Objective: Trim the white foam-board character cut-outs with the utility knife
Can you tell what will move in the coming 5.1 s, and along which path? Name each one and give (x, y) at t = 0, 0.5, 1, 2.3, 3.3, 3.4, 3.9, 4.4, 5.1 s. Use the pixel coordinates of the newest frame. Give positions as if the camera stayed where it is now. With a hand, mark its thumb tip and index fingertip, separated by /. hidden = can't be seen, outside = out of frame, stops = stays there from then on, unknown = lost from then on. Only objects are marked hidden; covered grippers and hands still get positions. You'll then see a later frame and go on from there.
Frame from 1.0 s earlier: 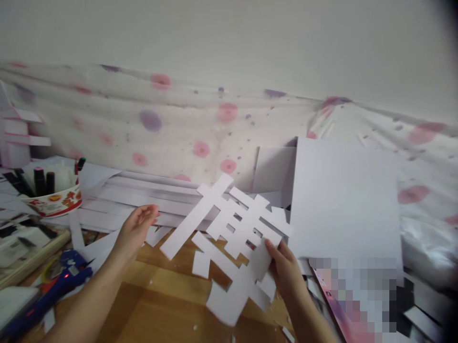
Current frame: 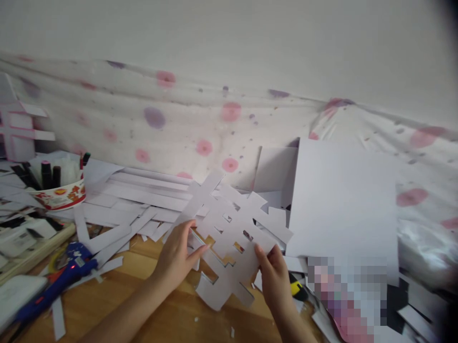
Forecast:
white foam-board character cut-out: (223, 238) (220, 240) (218, 241) (150, 204) (169, 202) stops
white foam-board character cut-out: (225, 238) (219, 240) (221, 241) (252, 249) (231, 254) (224, 251) (211, 220) (224, 218) (212, 206)
left hand: (203, 244)/(197, 223) (201, 240)/(191, 221) (195, 233)/(188, 218) (146, 199)/(133, 192) (200, 222)/(197, 222) (194, 218)/(191, 219) (174, 207)/(177, 209) (187, 223)/(203, 213) (208, 230)/(204, 223)
right hand: (258, 244)/(256, 235) (252, 251)/(249, 240) (251, 251)/(253, 244) (294, 231)/(292, 230) (273, 237)/(267, 234) (273, 238)/(266, 236) (277, 234)/(266, 236) (270, 235)/(270, 228) (275, 239)/(276, 238)

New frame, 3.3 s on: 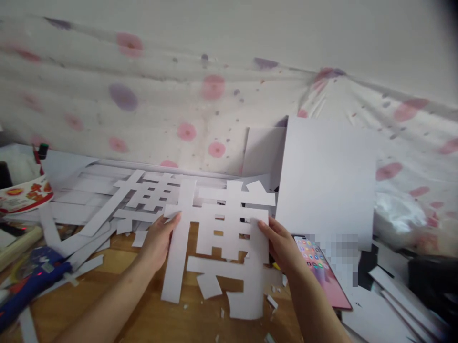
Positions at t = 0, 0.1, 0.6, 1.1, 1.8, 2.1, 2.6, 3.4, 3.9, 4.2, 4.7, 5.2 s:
white foam-board character cut-out: (217, 242) (209, 240) (195, 210) (208, 207) (195, 195) (179, 179) (184, 182) (208, 195) stops
yellow and black utility knife: (273, 259) (273, 259) (273, 259) (273, 259) (273, 259) (262, 243) (261, 243) (227, 254) (226, 252) (225, 252) (229, 249) (226, 254)
left hand: (182, 213)/(181, 212) (176, 209)/(173, 210) (152, 199)/(157, 201) (166, 216)/(185, 203) (191, 221)/(187, 214) (185, 216)/(179, 208) (183, 219)/(181, 213) (195, 241)/(197, 233) (196, 241)/(196, 236) (196, 242)/(195, 241) (194, 240)/(194, 239) (194, 241)/(193, 236)
right hand: (259, 221)/(254, 218) (259, 223)/(253, 221) (263, 218)/(253, 220) (256, 219)/(257, 212) (262, 223)/(263, 221) (260, 246)/(262, 239) (258, 244)/(256, 238) (221, 265)/(219, 243) (221, 262)/(218, 240) (219, 262)/(217, 242) (222, 258)/(220, 238) (220, 264)/(217, 240)

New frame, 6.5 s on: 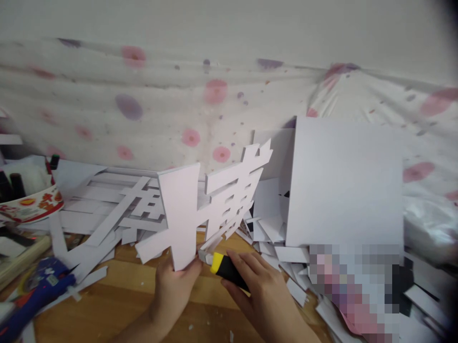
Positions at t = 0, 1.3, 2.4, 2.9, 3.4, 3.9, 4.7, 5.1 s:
white foam-board character cut-out: (215, 205) (211, 202) (220, 210) (219, 209) (214, 206) (202, 205) (202, 206) (200, 202)
yellow and black utility knife: (233, 272) (246, 290) (231, 302) (232, 303) (237, 296) (270, 270) (267, 258) (290, 246)
left hand: (197, 254)/(197, 260) (203, 250)/(198, 250) (204, 254)/(201, 262) (203, 253)/(200, 260) (203, 250)/(198, 254) (185, 226)/(189, 232) (191, 227)/(186, 229) (182, 221)/(179, 224)
right hand: (228, 278)/(226, 254) (237, 263)/(230, 278) (224, 267)/(211, 285) (224, 268)/(213, 281) (229, 265)/(218, 276) (263, 239)/(256, 250) (254, 239)/(256, 249) (273, 229)/(277, 234)

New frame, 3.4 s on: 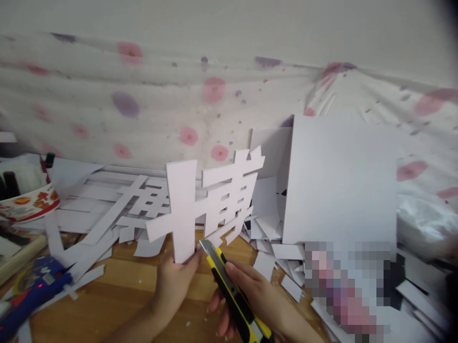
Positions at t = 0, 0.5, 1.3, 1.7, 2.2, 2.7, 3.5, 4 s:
white foam-board character cut-out: (211, 204) (200, 204) (199, 204) (197, 200) (197, 203) (198, 226) (171, 232) (176, 232)
yellow and black utility knife: (233, 293) (266, 267) (263, 255) (285, 243) (275, 243) (275, 243) (258, 257) (235, 277)
left hand: (200, 248)/(195, 251) (181, 224)/(186, 230) (188, 225)/(183, 227) (179, 219)/(176, 223) (180, 219)/(179, 220) (189, 260)/(182, 257) (204, 262)/(207, 238) (203, 270)/(209, 244)
right hand: (225, 262)/(214, 273) (259, 236)/(252, 247) (250, 237)/(252, 247) (269, 227)/(273, 232) (261, 232)/(267, 233) (259, 232)/(266, 230) (247, 259)/(244, 249) (239, 281)/(226, 261)

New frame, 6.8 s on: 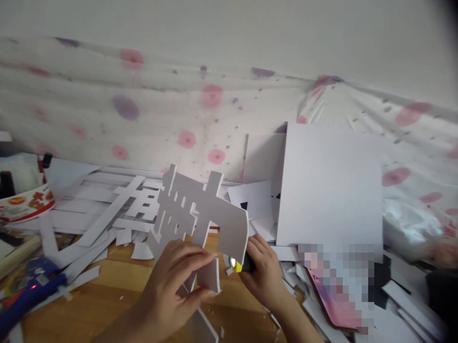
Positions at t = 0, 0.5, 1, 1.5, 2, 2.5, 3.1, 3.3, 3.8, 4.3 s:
white foam-board character cut-out: (185, 224) (120, 234) (158, 261) (165, 265) stops
yellow and black utility knife: (243, 263) (240, 260) (233, 256) (225, 272) (225, 275) (229, 270) (229, 271) (233, 266) stops
left hand: (207, 280)/(214, 256) (197, 260)/(197, 247) (209, 230)/(204, 229) (215, 231)/(212, 239) (213, 230)/(211, 239) (215, 231)/(211, 242) stops
right hand: (245, 265)/(237, 258) (242, 267)/(232, 256) (233, 262)/(226, 249) (230, 278)/(219, 262) (223, 273)/(219, 262) (225, 267)/(224, 260) (225, 267)/(224, 260) (228, 265)/(228, 259) stops

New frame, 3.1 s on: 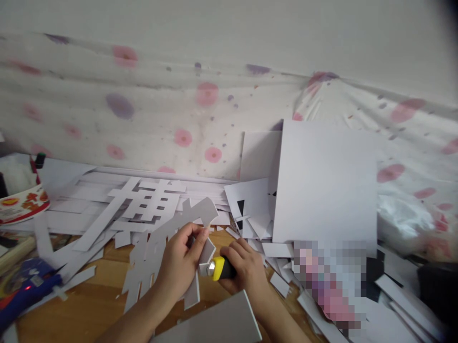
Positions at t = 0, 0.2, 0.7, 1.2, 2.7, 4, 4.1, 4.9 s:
white foam-board character cut-out: (159, 265) (159, 266) (159, 266) (159, 265) (158, 263) (184, 219) (185, 220) (193, 218)
yellow and black utility knife: (224, 269) (228, 264) (227, 265) (228, 263) (231, 261) (236, 262) (234, 265) (241, 258)
left hand: (208, 230)/(205, 241) (208, 229)/(204, 242) (208, 230)/(204, 244) (207, 231)/(205, 244) (210, 234)/(205, 249) (208, 253)/(224, 231) (206, 252)/(224, 231) (216, 264)/(228, 238)
right hand: (220, 265)/(219, 258) (223, 263)/(222, 257) (222, 263)/(222, 258) (221, 262)/(223, 258) (227, 261)/(225, 254) (236, 268)/(229, 257) (236, 270)/(228, 259) (242, 263)/(233, 252)

